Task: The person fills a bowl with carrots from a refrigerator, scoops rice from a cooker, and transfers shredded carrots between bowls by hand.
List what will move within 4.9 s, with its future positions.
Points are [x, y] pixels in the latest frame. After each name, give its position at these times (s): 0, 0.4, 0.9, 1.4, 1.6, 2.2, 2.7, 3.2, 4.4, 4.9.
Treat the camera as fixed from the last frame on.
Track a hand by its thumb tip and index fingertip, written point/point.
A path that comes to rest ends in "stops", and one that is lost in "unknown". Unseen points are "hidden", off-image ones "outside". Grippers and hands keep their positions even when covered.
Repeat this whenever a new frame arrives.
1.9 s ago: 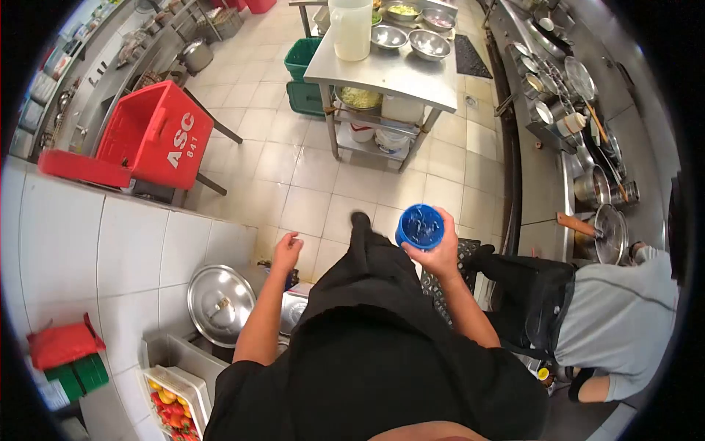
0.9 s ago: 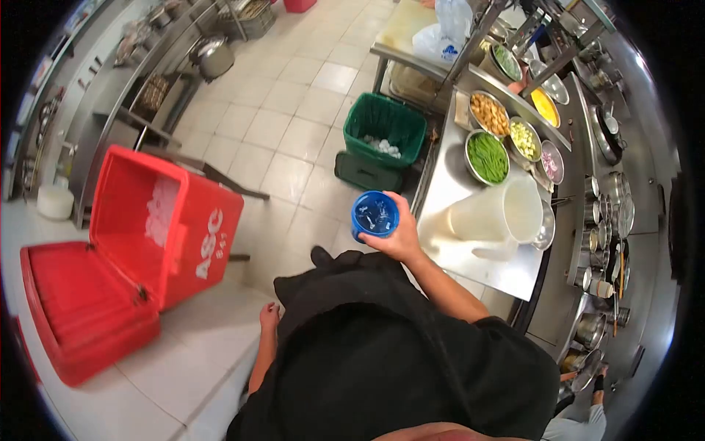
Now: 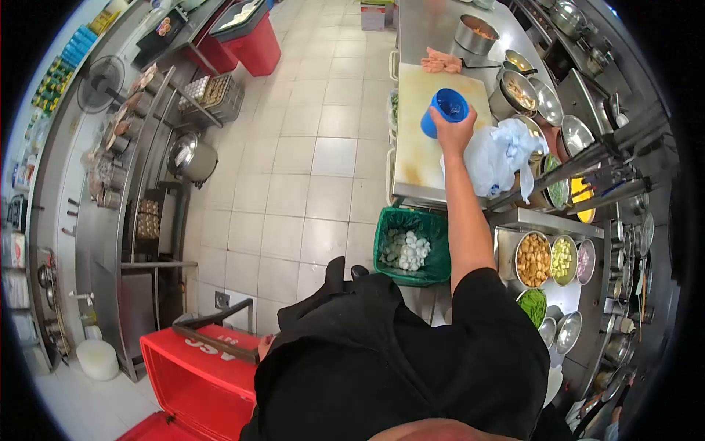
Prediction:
blue plastic cup: [445, 111] [474, 108] [470, 113] stops
stainless steel bowl: hidden hidden [406, 67] [406, 67] [406, 67] [406, 67] [406, 66] [370, 50] [288, 230] [326, 317]
left hand: [276, 334]/[272, 331] [257, 260]/[255, 257] [237, 173]/[236, 174] [248, 144]/[247, 146] [248, 135]/[246, 140] [286, 75]/[285, 80] [282, 79]/[280, 84] [289, 54]/[287, 59] [307, 133]/[312, 137] [335, 294]/[332, 296]
right hand: [433, 108]/[466, 103] [462, 97]/[492, 110] [369, 125]/[389, 114] [353, 74]/[362, 72] [361, 66]/[370, 70] [386, 62]/[401, 63] [400, 70]/[403, 72] [361, 53]/[361, 54] [277, 220]/[276, 222] [275, 309]/[279, 311]

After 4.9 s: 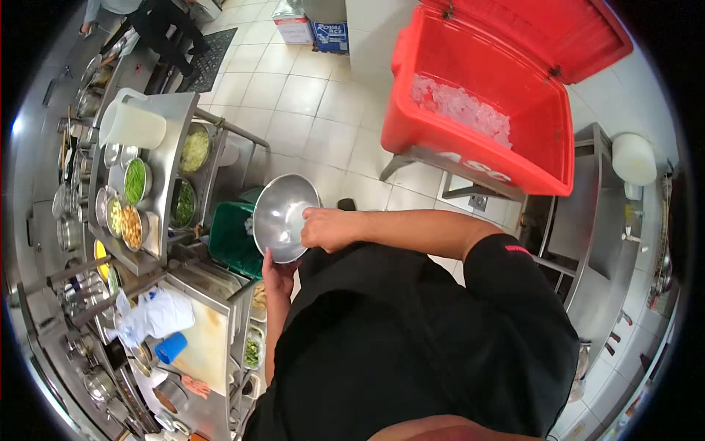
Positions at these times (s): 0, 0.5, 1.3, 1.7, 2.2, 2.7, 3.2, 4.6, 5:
stainless steel bowl: [286, 218] [243, 98] [202, 43] [195, 27] [193, 1] outside outside outside outside
left hand: [267, 248]/[280, 239] [225, 116]/[230, 114] [194, 48]/[195, 52] [186, 30]/[186, 34] [186, 1]/[187, 4] outside outside outside outside
right hand: [325, 247]/[321, 245] [277, 64]/[277, 50] outside outside outside outside outside unknown

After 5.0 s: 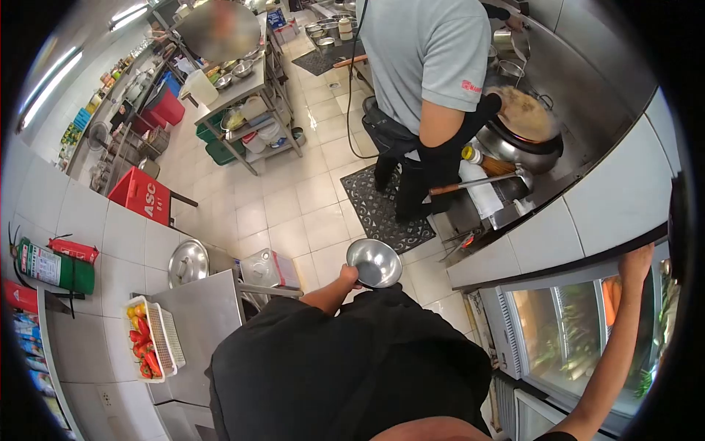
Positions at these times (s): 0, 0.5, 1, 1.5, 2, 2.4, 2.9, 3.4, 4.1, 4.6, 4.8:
stainless steel bowl: [373, 263] [358, 261] [392, 238] [381, 261] [383, 250] [436, 253] [461, 285] [491, 305] [517, 314] [537, 310] [543, 318]
glass refrigerator door: [584, 329] [593, 316] [619, 310] [627, 317] [611, 353] hidden hidden hidden hidden hidden hidden
pair of small carrots: hidden hidden hidden hidden hidden hidden [625, 300] [625, 300] [617, 291] [601, 310] [548, 318]
left hand: [355, 270]/[353, 267] [344, 268]/[344, 268] [377, 242]/[376, 241] [363, 271]/[363, 266] [360, 266]/[361, 259] [416, 249]/[416, 241] [445, 272]/[450, 268] [476, 295]/[482, 286] [503, 303]/[505, 302] [527, 302]/[529, 300] [530, 307]/[533, 304]
right hand: [631, 247]/[632, 227] [631, 249]/[634, 232] [628, 246]/[634, 229] [628, 254]/[630, 248] [575, 339]/[591, 330] [439, 393]/[444, 395] [447, 431]/[444, 435] [593, 322]/[607, 322] [615, 304]/[624, 289] [603, 323]/[621, 313] [555, 326]/[567, 321]

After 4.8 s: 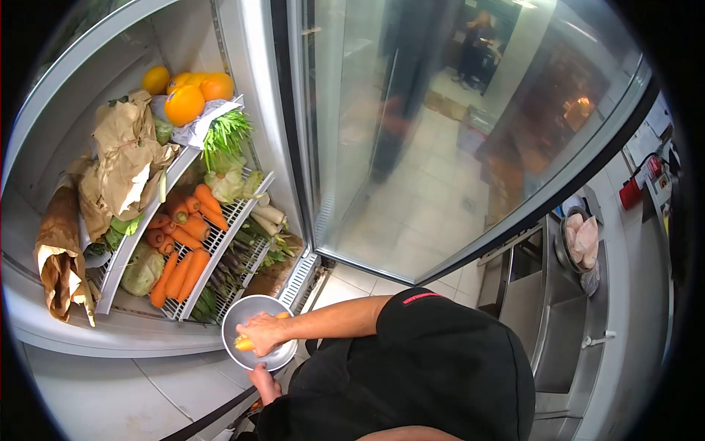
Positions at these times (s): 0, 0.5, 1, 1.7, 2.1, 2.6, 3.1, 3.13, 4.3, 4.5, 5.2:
stainless steel bowl: [259, 333] [269, 347] [268, 357] [269, 357] [266, 361] [265, 356] [267, 363] [267, 363] [277, 377] [276, 380] [294, 416]
pair of small carrots: [256, 336] [279, 360] stops
pair of thick carrots: [191, 207] hidden hidden [190, 212] [205, 181] [264, 318] [275, 338] stops
single tapered carrot: [164, 280] [164, 280] [164, 280] [164, 280] [164, 280] [164, 280] [164, 280] [164, 280] [164, 280] [164, 280] [182, 311]
left hand: [262, 363]/[257, 357] [274, 374]/[268, 365] [280, 385]/[272, 376] [281, 385]/[273, 377] [276, 389]/[265, 382] [270, 383]/[256, 374] [277, 393]/[261, 383] [277, 393]/[261, 383] [285, 394]/[274, 387] [278, 396]/[271, 393] [296, 430]/[288, 428]
right hand: [261, 353]/[244, 332] [209, 290]/[205, 266] [161, 232]/[166, 223] [176, 214]/[175, 208] [192, 178]/[197, 167] [259, 329]/[250, 318] [205, 316]/[182, 292] [202, 308]/[177, 284] [209, 349]/[195, 332] [171, 286]/[157, 271] [200, 323]/[203, 303]

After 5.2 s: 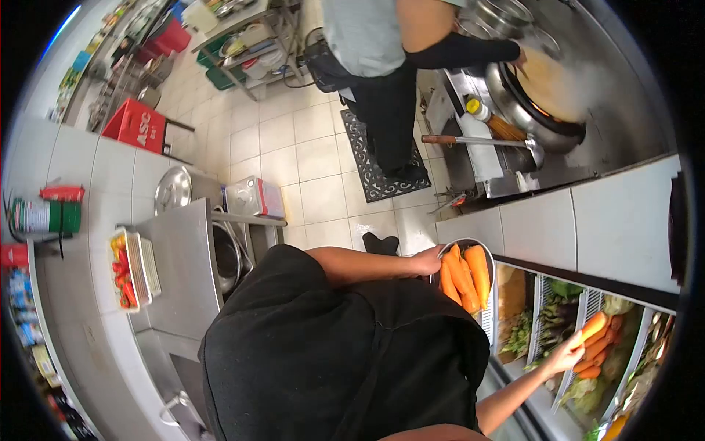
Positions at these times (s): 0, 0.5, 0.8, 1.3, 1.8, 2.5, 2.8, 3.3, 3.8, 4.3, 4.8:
stainless steel bowl: [463, 278] [444, 278] [423, 292] [370, 303] [343, 241] [282, 157] [258, 123] [224, 107] [184, 103] [163, 102] [153, 88]
glass refrigerator door: outside outside outside outside outside [443, 335] hidden hidden hidden hidden hidden
single tapered carrot: [593, 327] [480, 301] [449, 309] outside stops
left hand: [452, 263]/[453, 250] [431, 267]/[445, 256] [411, 290]/[422, 278] [344, 300]/[357, 295] [310, 238]/[321, 229] [256, 164]/[261, 157] [237, 133]/[239, 127] [208, 115]/[210, 112] [173, 111]/[174, 110] [157, 110]/[158, 111] [144, 92]/[144, 92]
right hand: [580, 331]/[579, 338] [470, 312]/[484, 312] [441, 328]/[453, 323] [372, 437]/outside [388, 411]/[384, 414] [439, 315]/[428, 323] [394, 209]/[401, 212] [301, 84]/[305, 81] [262, 82]/[265, 85] [165, 73]/[169, 76] [155, 78]/[157, 82]

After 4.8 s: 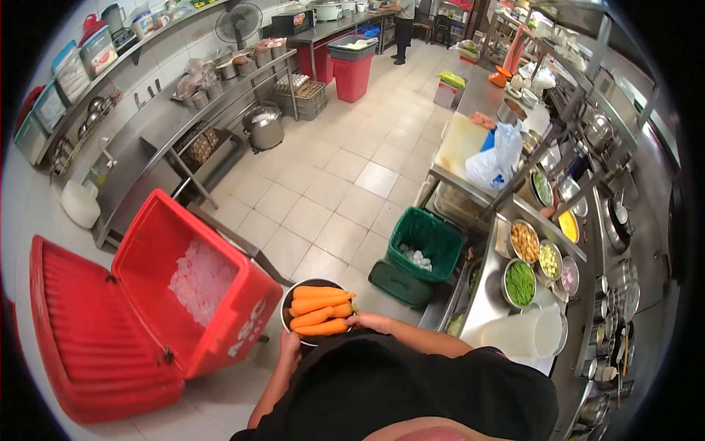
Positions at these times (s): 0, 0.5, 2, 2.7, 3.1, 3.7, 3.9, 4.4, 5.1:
stainless steel bowl: [317, 312] [345, 203] [482, 108] [492, 103] [492, 103] [492, 103] [492, 103] [492, 103] hidden
small dark piece of food: hidden hidden hidden hidden hidden [513, 87] [513, 89] [501, 44] hidden
left hand: [301, 330]/[298, 316] [325, 197]/[326, 192] [378, 87]/[377, 90] [397, 84]/[396, 86] [412, 67]/[411, 70] [422, 66]/[422, 68] [431, 65]/[430, 66] [439, 61]/[438, 63] [403, 51]/[402, 53]
right hand: [344, 323]/[337, 318] [362, 209]/[359, 209] [471, 95]/[471, 96] [457, 51]/[459, 52] [485, 62]/[485, 64] [510, 86]/[512, 88] [511, 88]/[513, 90] [502, 43]/[501, 44] [447, 26]/[448, 26]

